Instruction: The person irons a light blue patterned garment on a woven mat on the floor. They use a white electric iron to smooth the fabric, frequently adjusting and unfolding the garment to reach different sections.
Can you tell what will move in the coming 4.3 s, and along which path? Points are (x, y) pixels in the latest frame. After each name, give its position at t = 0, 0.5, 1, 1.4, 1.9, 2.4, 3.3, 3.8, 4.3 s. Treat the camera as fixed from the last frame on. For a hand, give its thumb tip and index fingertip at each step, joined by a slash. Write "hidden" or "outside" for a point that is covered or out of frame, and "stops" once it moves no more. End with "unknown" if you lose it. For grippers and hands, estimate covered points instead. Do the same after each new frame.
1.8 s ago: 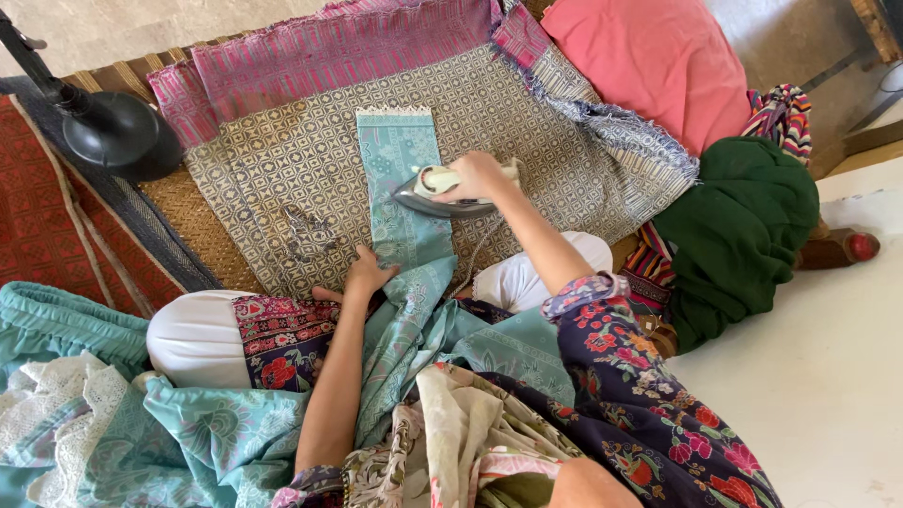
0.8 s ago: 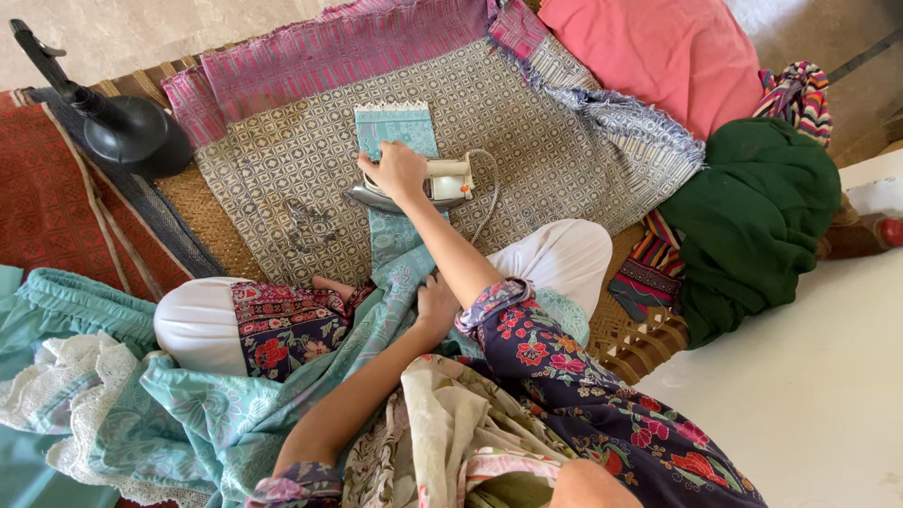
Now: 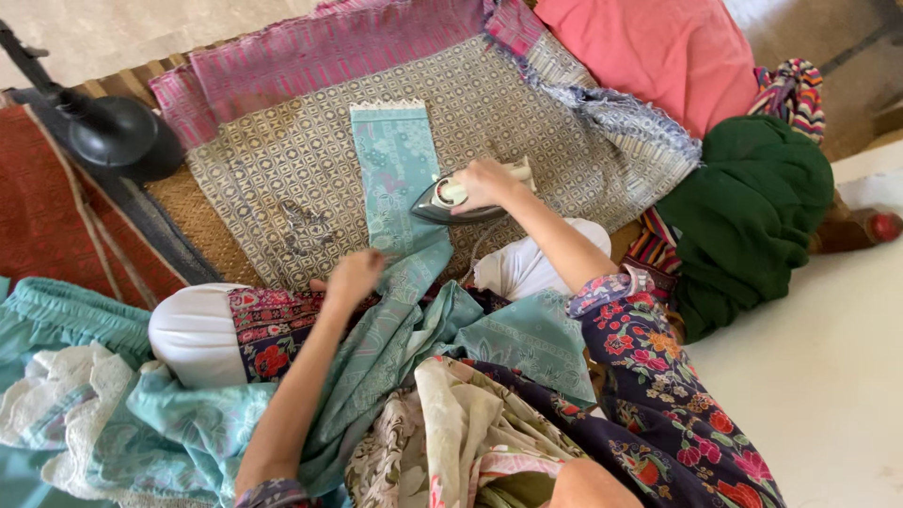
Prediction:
white electric iron: (470, 195) (409, 197) (413, 189) (440, 197) (413, 226) (418, 211) (402, 140) (416, 176) (489, 132)
light blue patterned lace-trimmed shirt: (378, 339) (382, 335) (381, 341) (404, 336) (408, 342) (372, 326) (372, 326) (372, 326) (372, 353)
left hand: (381, 256)/(379, 255) (384, 271)/(363, 268) (400, 251)/(382, 245) (436, 292)/(439, 272) (438, 296)/(442, 281) (523, 435)/(617, 386) (540, 424)/(560, 401) (486, 363)/(479, 363) (370, 265)/(365, 277)
right hand: (453, 216)/(463, 188) (385, 219)/(399, 192) (393, 211)/(399, 181) (420, 219)/(432, 192) (385, 243)/(399, 217) (387, 227)/(387, 203) (373, 139)/(395, 123) (393, 192)/(400, 165) (473, 119)/(500, 93)

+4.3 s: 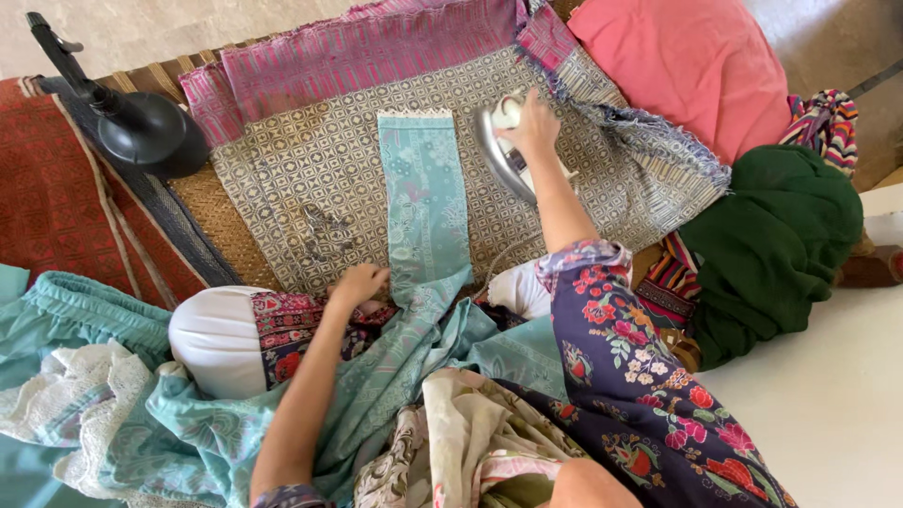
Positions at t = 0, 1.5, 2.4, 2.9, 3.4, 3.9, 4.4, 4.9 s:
white electric iron: (516, 147) (529, 131) (529, 131) (511, 131) (457, 131) (441, 127) (448, 173) (407, 143)
light blue patterned lace-trimmed shirt: (387, 360) (386, 301) (383, 310) (384, 303) (387, 327) (383, 337) (379, 311) (383, 311)
left hand: (388, 272)/(382, 284) (389, 218)/(376, 220) (367, 243)/(346, 241) (377, 239)/(354, 216) (455, 297)/(448, 263) (432, 292)/(439, 279) (360, 226)/(346, 223) (360, 233)/(343, 227)
right hand: (499, 131)/(528, 106) (432, 60)/(443, 16) (483, 194)/(484, 196) (495, 117)/(521, 125) (438, 134)/(467, 125) (418, 128)/(450, 121) (430, 182)/(459, 168) (385, 149)/(418, 138)

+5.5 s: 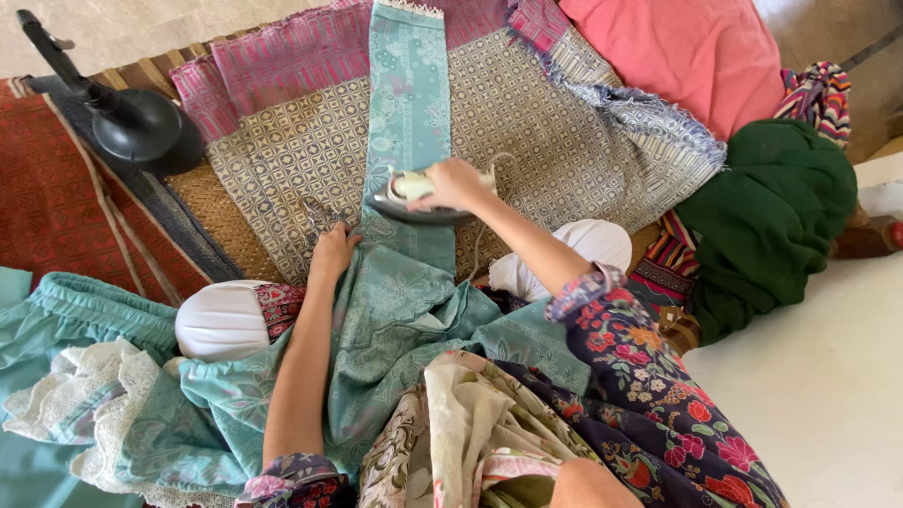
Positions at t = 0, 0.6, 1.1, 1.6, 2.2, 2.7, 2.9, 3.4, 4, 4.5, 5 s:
white electric iron: (429, 196) (445, 169) (435, 150) (446, 210) (410, 189) (455, 219) (445, 221) (420, 201) (449, 159) (432, 157) (428, 182)
left hand: (360, 236)/(346, 232) (360, 239)/(345, 234) (361, 238)/(346, 234) (360, 236)/(348, 241) (361, 245)/(340, 241) (349, 240)/(334, 245) (348, 242)/(333, 249) stops
right hand: (411, 212)/(426, 186) (420, 164)/(451, 165) (410, 142)/(439, 142) (426, 224)/(445, 205) (383, 193)/(411, 181) (442, 242)/(465, 220) (427, 242)/(450, 220) (394, 218)/(421, 197) (430, 146)/(460, 154) (424, 137)/(444, 145) (418, 170)/(430, 175)

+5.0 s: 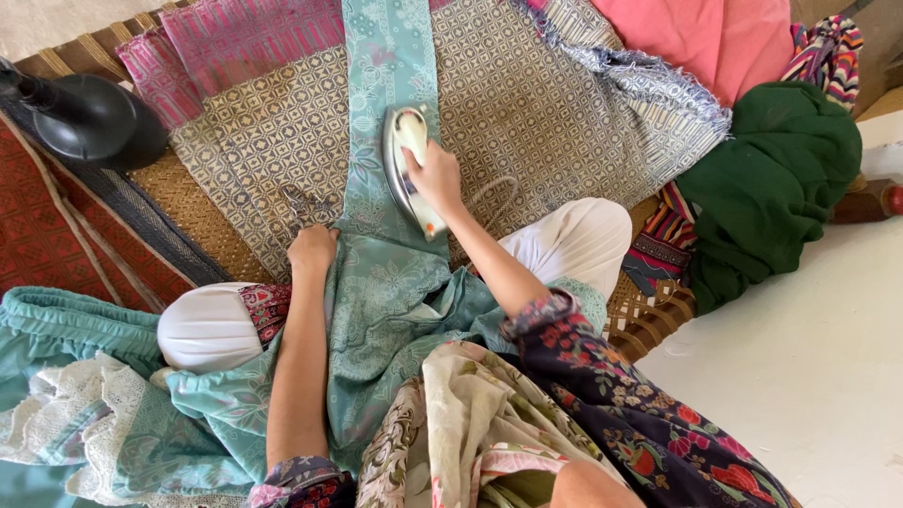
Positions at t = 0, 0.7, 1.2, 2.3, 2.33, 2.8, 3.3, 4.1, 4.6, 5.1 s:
white electric iron: (415, 169) (427, 157) (516, 119) (534, 94) (534, 94) (534, 94) (534, 94) (484, 138) (410, 111) (424, 158)
light blue patterned lace-trimmed shirt: (381, 303) (379, 301) (380, 305) (384, 256) (386, 257) (379, 271) (372, 275) (379, 283) (355, 276) (374, 297)
left hand: (337, 230)/(320, 240) (338, 229)/(323, 238) (339, 233)/(325, 240) (353, 198)/(344, 192) (351, 199)/(342, 192) (332, 206)/(322, 201) (329, 194)/(316, 198) (405, 221)/(390, 186) (433, 245)/(433, 237) (409, 243)/(402, 229)
right hand: (404, 151)/(417, 155) (424, 145)/(423, 120) (523, 92)/(544, 54) outside outside (431, 175)/(453, 141) (465, 200)/(470, 172) (472, 139)/(498, 131) (380, 97)/(418, 101) (407, 154)/(439, 149)

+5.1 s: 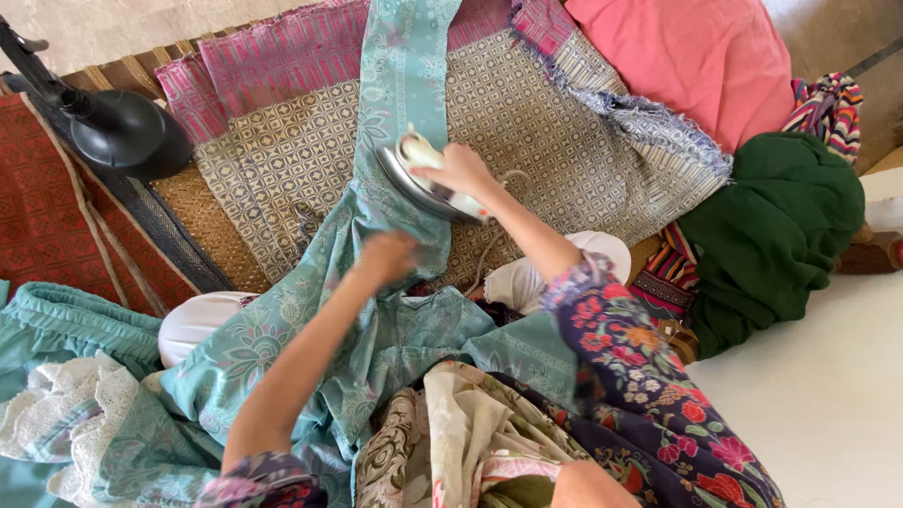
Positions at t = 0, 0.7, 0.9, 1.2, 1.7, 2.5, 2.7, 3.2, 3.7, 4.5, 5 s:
white electric iron: (430, 179) (431, 205) (399, 193) (376, 169) (459, 212) (369, 168) (397, 191) (485, 165) (520, 150) (529, 149) (529, 149)
light blue patterned lace-trimmed shirt: (374, 313) (365, 304) (364, 304) (361, 297) (364, 293) (359, 296) (358, 297) (345, 298) (341, 305) (349, 326) (344, 338)
left hand: (412, 261)/(406, 248) (332, 217)/(330, 207) (333, 219)/(331, 209) (332, 216)/(332, 205) (335, 208)/(333, 203) (334, 212)/(331, 205) (334, 213)/(330, 203) (432, 251)/(416, 232) (423, 247)/(407, 240) (409, 373)/(435, 354) (313, 300)/(294, 295)
right hand: (415, 176)/(446, 173) (417, 219)/(436, 200) (377, 201)/(409, 191) (354, 178)/(386, 165) (446, 229)/(471, 212) (347, 173)/(383, 161) (378, 200)/(414, 187) (465, 154)/(489, 158) (470, 125)/(502, 103) (468, 82)/(469, 63) (467, 90)/(474, 67)

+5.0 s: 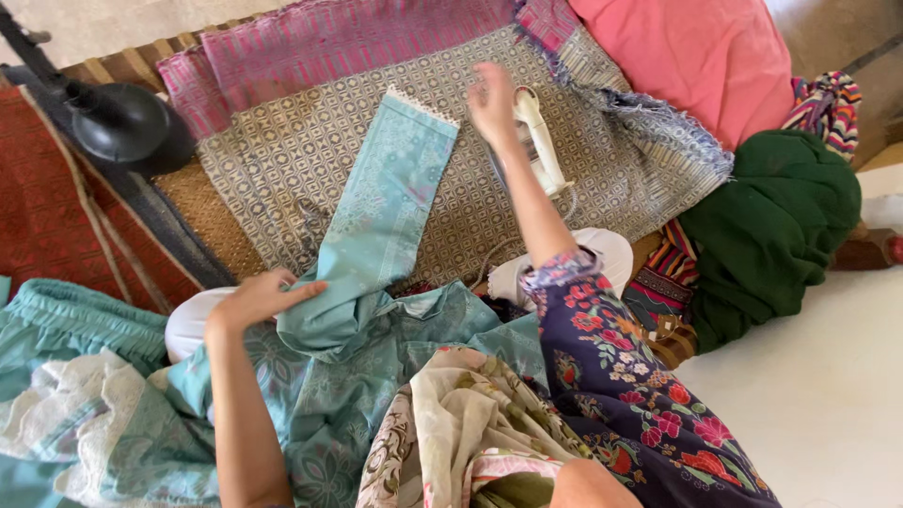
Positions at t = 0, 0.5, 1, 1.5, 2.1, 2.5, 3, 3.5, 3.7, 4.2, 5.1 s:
white electric iron: (532, 144) (512, 148) (457, 154) (402, 120) (433, 202) (382, 151) (405, 230) (440, 174) (486, 170) (538, 157) hidden
light blue patterned lace-trimmed shirt: (346, 332) (355, 328) (356, 328) (352, 327) (351, 327) (349, 329) (348, 325) (371, 320) (369, 328) (359, 350) (450, 319)
left hand: (315, 293)/(296, 289) (343, 218)/(326, 228) (338, 223)/(326, 227) (338, 228)/(324, 232) (333, 230)/(315, 233) (334, 231)/(318, 234) (327, 233)/(317, 235) (345, 225)/(355, 242) (351, 244)/(367, 245) (345, 310)/(344, 249) (476, 250)/(490, 254)
right hand: (470, 85)/(477, 62) (494, 124)/(517, 130) (429, 137)/(451, 137) (376, 105)/(407, 98) (405, 198)/(427, 190) (349, 140)/(383, 136) (375, 244)/(395, 226) (411, 165)/(427, 152) (463, 153)/(489, 148) (469, 105)/(467, 84) outside

